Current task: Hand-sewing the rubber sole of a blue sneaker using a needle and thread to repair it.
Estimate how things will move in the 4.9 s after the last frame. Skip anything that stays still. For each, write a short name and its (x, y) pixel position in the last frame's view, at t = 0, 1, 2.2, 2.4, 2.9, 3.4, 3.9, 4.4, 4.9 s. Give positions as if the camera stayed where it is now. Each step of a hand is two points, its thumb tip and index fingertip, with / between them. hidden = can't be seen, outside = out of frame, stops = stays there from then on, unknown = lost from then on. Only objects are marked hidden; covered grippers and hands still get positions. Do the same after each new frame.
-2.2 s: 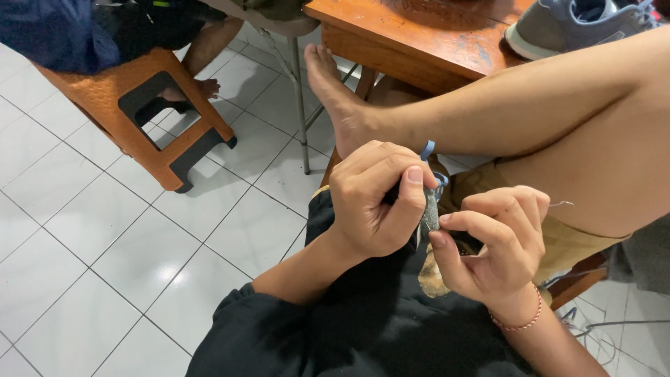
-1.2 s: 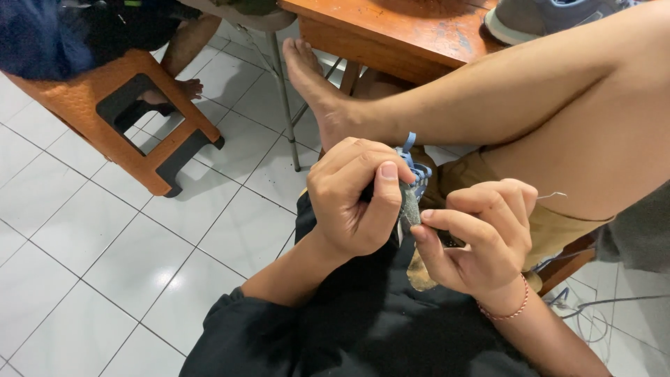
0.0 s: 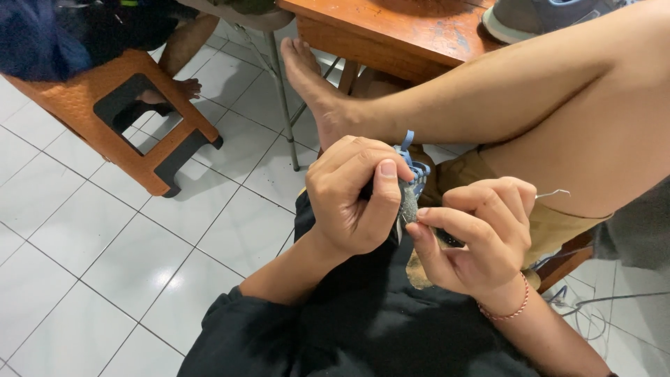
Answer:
thin metal hooked needle tool: (540, 196) (542, 197) (546, 199) (547, 199) (548, 199) (545, 196) (556, 197) stops

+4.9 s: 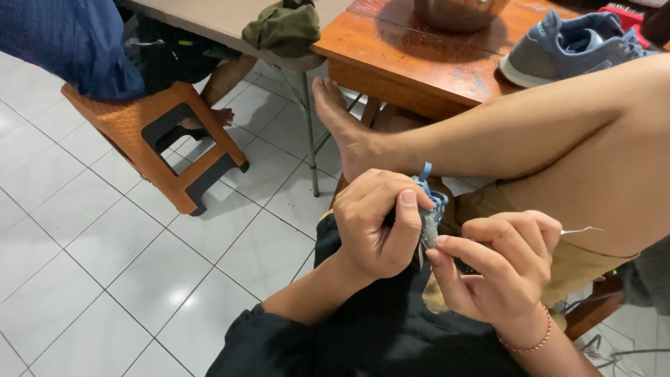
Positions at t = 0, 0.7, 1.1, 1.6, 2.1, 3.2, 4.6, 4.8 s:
blue sneaker: (428, 220) (445, 225) (450, 219) (439, 223) (429, 217) stops
thin metal hooked needle tool: (565, 232) (584, 239) (586, 240) (564, 239) (560, 249) (541, 237) stops
left hand: (405, 194)/(425, 206) (425, 189)/(439, 212) (430, 175)/(448, 199) (417, 179)/(437, 201) (400, 169)/(426, 192) (400, 168)/(426, 193) (399, 167)/(426, 190) (403, 171)/(430, 194)
right hand: (435, 250)/(445, 241) (447, 254)/(459, 243) (458, 240)/(465, 233) (477, 228)/(473, 236) (464, 231)/(465, 223) (458, 229)/(452, 220) (453, 225)/(451, 222) (454, 225)/(450, 218)

